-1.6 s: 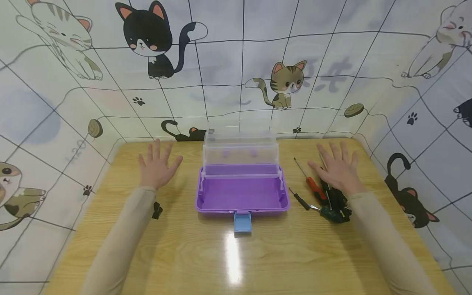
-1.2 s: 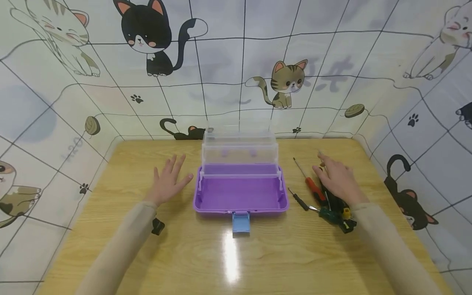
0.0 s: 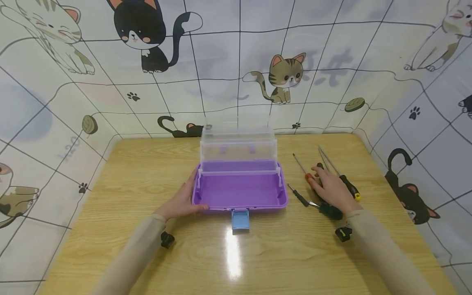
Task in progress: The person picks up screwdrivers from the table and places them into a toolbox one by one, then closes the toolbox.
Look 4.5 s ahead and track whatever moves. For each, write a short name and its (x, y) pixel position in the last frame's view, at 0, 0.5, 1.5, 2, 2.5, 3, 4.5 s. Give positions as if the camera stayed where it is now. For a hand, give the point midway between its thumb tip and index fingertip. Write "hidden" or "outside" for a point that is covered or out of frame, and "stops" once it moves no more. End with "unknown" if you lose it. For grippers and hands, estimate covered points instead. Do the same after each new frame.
red and black screwdriver: (309, 177) (309, 177) (306, 176) (305, 175) (311, 168) (316, 164) (291, 167)
right hand: (314, 174) (314, 177) (315, 181) (315, 179) (322, 172) (329, 169) (304, 172)

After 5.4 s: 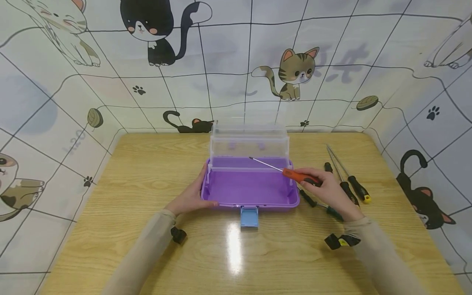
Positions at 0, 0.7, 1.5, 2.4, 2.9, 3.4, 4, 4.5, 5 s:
red and black screwdriver: (288, 173) (277, 179) (268, 183) (254, 189) (252, 191) stops
right hand: (300, 178) (290, 184) (281, 187) (267, 191) (264, 193) (263, 192) (261, 193) (262, 190) (264, 193)

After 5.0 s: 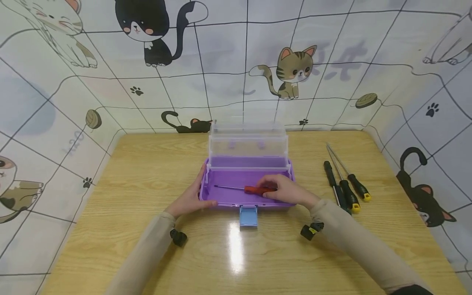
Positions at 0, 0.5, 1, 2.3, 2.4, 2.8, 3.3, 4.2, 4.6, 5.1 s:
right hand: (263, 192) (267, 191) (273, 190) (297, 182) (299, 181) (306, 180) (314, 181) (327, 184) (334, 186) (346, 184)

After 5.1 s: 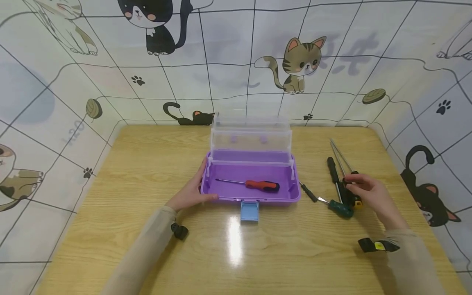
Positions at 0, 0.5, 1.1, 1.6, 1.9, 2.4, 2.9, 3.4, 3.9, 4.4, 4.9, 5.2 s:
black and yellow screwdriver: (345, 177) (345, 177) (345, 177) (343, 177) (344, 175) (347, 172) (348, 171) (350, 173) (349, 172) (349, 169) (349, 167) (348, 164)
right hand: (350, 182) (358, 186) (358, 189) (355, 190) (357, 187) (366, 180) (370, 179) (376, 179) (371, 180) (373, 177) (374, 174) (373, 171)

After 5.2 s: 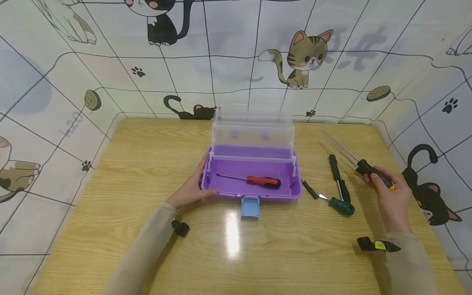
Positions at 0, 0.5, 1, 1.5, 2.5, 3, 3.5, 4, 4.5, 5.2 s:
black and yellow screwdriver: (360, 163) (360, 158) (356, 157) (350, 157) (342, 158) (334, 160) (326, 162) (316, 165) (311, 167) (298, 171)
right hand: (376, 169) (375, 165) (372, 165) (367, 165) (361, 165) (354, 167) (345, 168) (335, 172) (330, 173) (316, 176)

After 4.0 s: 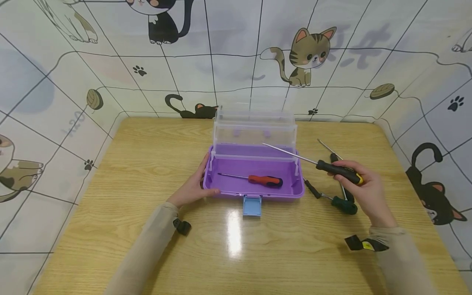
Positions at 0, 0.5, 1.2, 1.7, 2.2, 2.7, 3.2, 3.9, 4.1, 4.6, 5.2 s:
black and yellow screwdriver: (319, 165) (313, 167) (300, 171) (290, 174) (276, 179) (266, 181) (260, 183) (260, 183) (261, 183) (262, 184) (263, 187)
right hand: (338, 171) (333, 172) (319, 175) (309, 178) (295, 182) (284, 182) (276, 187) (276, 185) (277, 186) (275, 184) (280, 180)

